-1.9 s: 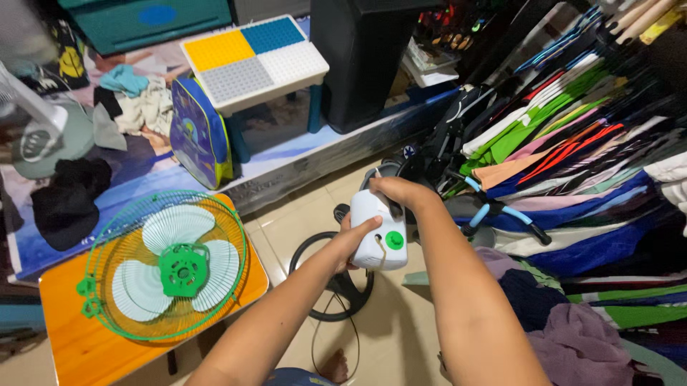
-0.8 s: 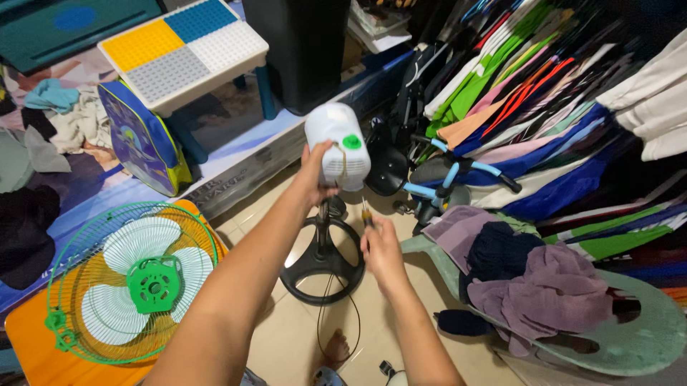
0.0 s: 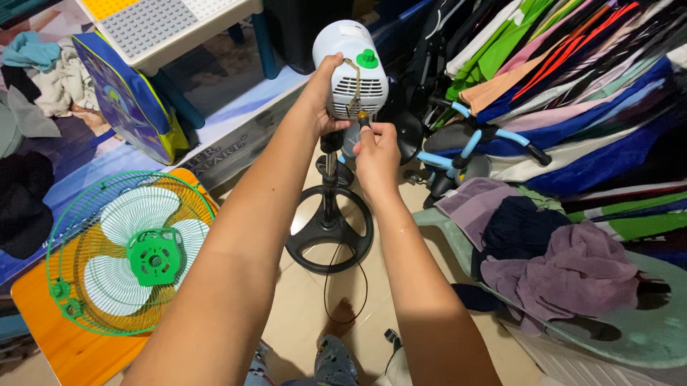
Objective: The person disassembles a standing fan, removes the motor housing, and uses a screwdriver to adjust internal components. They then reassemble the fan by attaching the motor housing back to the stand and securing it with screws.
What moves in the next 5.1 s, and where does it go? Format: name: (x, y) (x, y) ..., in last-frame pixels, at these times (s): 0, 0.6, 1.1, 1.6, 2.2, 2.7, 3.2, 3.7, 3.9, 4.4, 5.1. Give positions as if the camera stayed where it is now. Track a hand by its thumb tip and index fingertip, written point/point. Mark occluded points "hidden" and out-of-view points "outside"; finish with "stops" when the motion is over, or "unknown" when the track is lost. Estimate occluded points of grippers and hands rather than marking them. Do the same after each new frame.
white motor housing: (350, 69) (355, 70) (353, 78) (351, 89) (358, 117) (355, 159) (359, 166) (355, 171) stops
black and yellow screwdriver: (363, 118) (363, 118) (365, 127) (370, 143) (371, 177) (361, 219) (373, 223) (366, 224) (365, 229) stops
black fan stand with motor: (331, 172) (329, 177) (328, 182) (329, 197) (324, 216) (325, 245) (316, 235) (322, 228) stops
left hand: (340, 53)/(354, 73) (345, 56)/(340, 65) (345, 71)/(332, 78) (343, 82)/(321, 92) (351, 116)/(332, 115) (343, 164)/(326, 153) (338, 195)/(342, 192) (367, 232)/(371, 238) (360, 234)/(368, 239) (358, 234)/(366, 233) (363, 232)/(363, 226)
right hand: (365, 127)/(367, 129) (371, 123)/(367, 127) (367, 134)/(370, 138) (369, 167)/(366, 154) (367, 185)/(367, 185) (364, 227)/(360, 219) (368, 237)/(380, 224) (372, 244)/(377, 230) (377, 250)/(371, 248) stops

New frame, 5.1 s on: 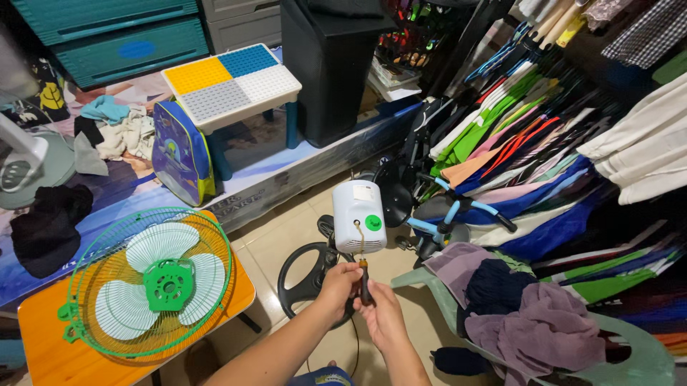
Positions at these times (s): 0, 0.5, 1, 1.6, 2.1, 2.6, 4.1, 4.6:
white motor housing: (359, 217) (359, 217) (359, 217) (359, 217) (359, 217) (359, 217) (357, 197) (359, 209)
black and yellow screwdriver: (364, 273) (364, 273) (361, 276) (362, 273) (364, 269) (370, 278) (364, 248) (396, 264)
black fan stand with motor: (325, 266) (325, 266) (325, 266) (325, 266) (325, 266) (325, 266) (332, 275) (331, 283)
left hand: (361, 271)/(361, 267) (363, 271)/(364, 270) (360, 270)/(361, 269) (364, 269)/(357, 264) (364, 272)/(360, 265) (364, 267)/(365, 264) (349, 204)/(354, 205) (344, 217)/(352, 217)
right hand: (371, 285)/(368, 285) (375, 284)/(370, 283) (371, 288)/(369, 286) (364, 290)/(368, 286) (367, 290)/(373, 286) (364, 288)/(378, 280) (367, 260)/(370, 249) (382, 262)/(385, 269)

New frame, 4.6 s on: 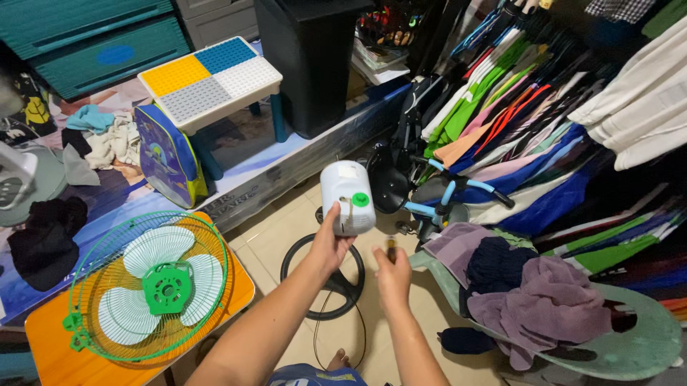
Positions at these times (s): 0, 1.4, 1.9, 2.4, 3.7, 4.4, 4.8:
black and yellow screwdriver: (391, 250) (391, 199) (235, 245) (165, 270) (162, 292) (154, 306) (107, 302)
green oscillation knob: (360, 199) (328, 201) (179, 272) (115, 299) (100, 314) stops
black fan stand with motor: (331, 273) (337, 250) stops
left hand: (335, 206)/(345, 206) (336, 229)/(329, 234) (208, 314)/(219, 310) (122, 308)/(128, 302) (98, 330)/(95, 330) (94, 320)/(98, 315) (88, 326)/(86, 325)
right hand: (376, 249)/(380, 256) (362, 205)/(376, 206) (215, 266)/(227, 262) (150, 289)/(157, 284) (153, 311)/(160, 304) (147, 325)/(152, 317) (102, 320)/(106, 318)

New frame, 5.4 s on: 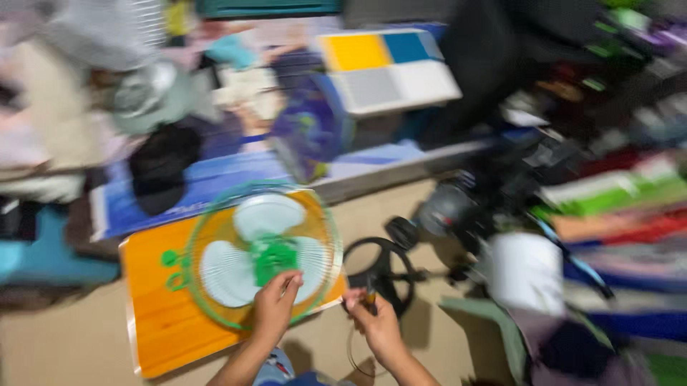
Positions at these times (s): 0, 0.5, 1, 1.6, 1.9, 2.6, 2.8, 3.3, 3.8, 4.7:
white motor housing: (525, 273) (525, 273) (517, 277) (516, 279) (517, 281) (518, 285) (518, 282) (521, 281) (517, 284) (523, 287)
black and yellow screwdriver: (370, 299) (561, 352) (539, 312) (544, 309) (547, 312) (539, 325) (557, 309) (546, 301) (555, 305) hidden
black fan stand with motor: (435, 276) (435, 276) (404, 288) (407, 292) (409, 293) (415, 298) (417, 299) (423, 305) (425, 302) (438, 307)
left hand: (297, 278)/(299, 273) (470, 269)/(452, 254) (507, 269)/(468, 255) (510, 269)/(477, 265) (508, 271)/(470, 266) (508, 274)/(485, 276) (509, 269)/(485, 274) (512, 272)/(491, 276) (506, 272)/(475, 271) (513, 282)/(465, 246)
right hand: (353, 303)/(348, 298) (547, 340)/(540, 322) (534, 301)/(524, 282) (538, 298)/(523, 283) (544, 302)/(525, 287) (540, 310)/(525, 296) (545, 303)/(540, 288) (542, 308)/(544, 290) (541, 297)/(530, 279) (545, 302)/(535, 280)

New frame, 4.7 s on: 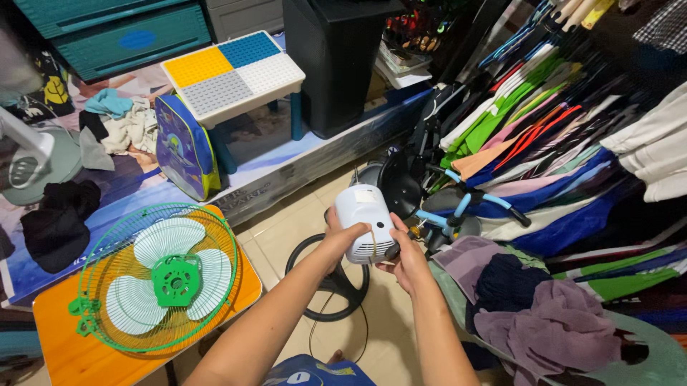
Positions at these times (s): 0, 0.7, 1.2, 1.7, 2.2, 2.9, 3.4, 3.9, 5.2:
white motor housing: (367, 223) (366, 226) (368, 231) (366, 233) (365, 231) (372, 238) (375, 261) (379, 277) (383, 279)
black and yellow screwdriver: hidden (409, 237) (410, 237) (408, 242) (406, 242) (416, 251) (419, 287) (421, 311) (424, 299)
black fan stand with motor: (337, 272) (332, 259) (333, 258) (332, 256) (333, 255) (333, 259) (341, 246) stops
left hand: (367, 223)/(332, 206) (359, 197)/(351, 193) (381, 229)/(359, 184) (375, 218)/(354, 189) (369, 189)/(363, 192) (365, 185)/(357, 192) (338, 205)/(329, 202) (357, 276)/(345, 251) (368, 289)/(372, 284)
right hand: (394, 231)/(392, 215) (394, 230)/(391, 219) (394, 233)/(393, 220) (393, 237)/(391, 224) (389, 240)/(390, 224) (400, 246)/(400, 232) (403, 282)/(404, 260) (407, 302)/(410, 279) (407, 294)/(408, 272)

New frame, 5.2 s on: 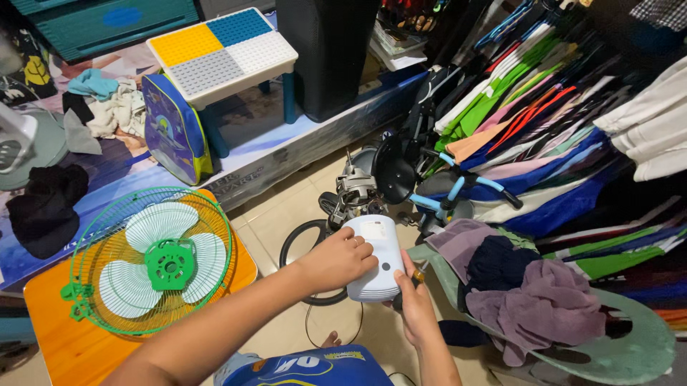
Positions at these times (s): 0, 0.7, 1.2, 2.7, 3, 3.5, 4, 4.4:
white motor housing: (375, 258) (379, 259) (360, 287) (103, 272) (115, 270) (98, 257) (119, 254) (119, 254)
black and yellow screwdriver: (415, 278) (423, 270) (407, 302) (206, 274) (192, 273) (193, 274) (270, 267) (316, 264)
left hand: (360, 269)/(364, 264) (363, 266)/(367, 261) (347, 295)/(348, 261) (116, 267)/(111, 265) (131, 255)/(124, 254) (105, 273)/(100, 259) (229, 284)/(234, 280) (314, 282)/(316, 271)
right hand: (399, 273)/(400, 252) (406, 267)/(405, 249) (388, 300)/(385, 276) (201, 281)/(201, 278) (189, 280)/(190, 277) (189, 279)/(191, 280) (267, 262)/(268, 267) (315, 270)/(315, 269)

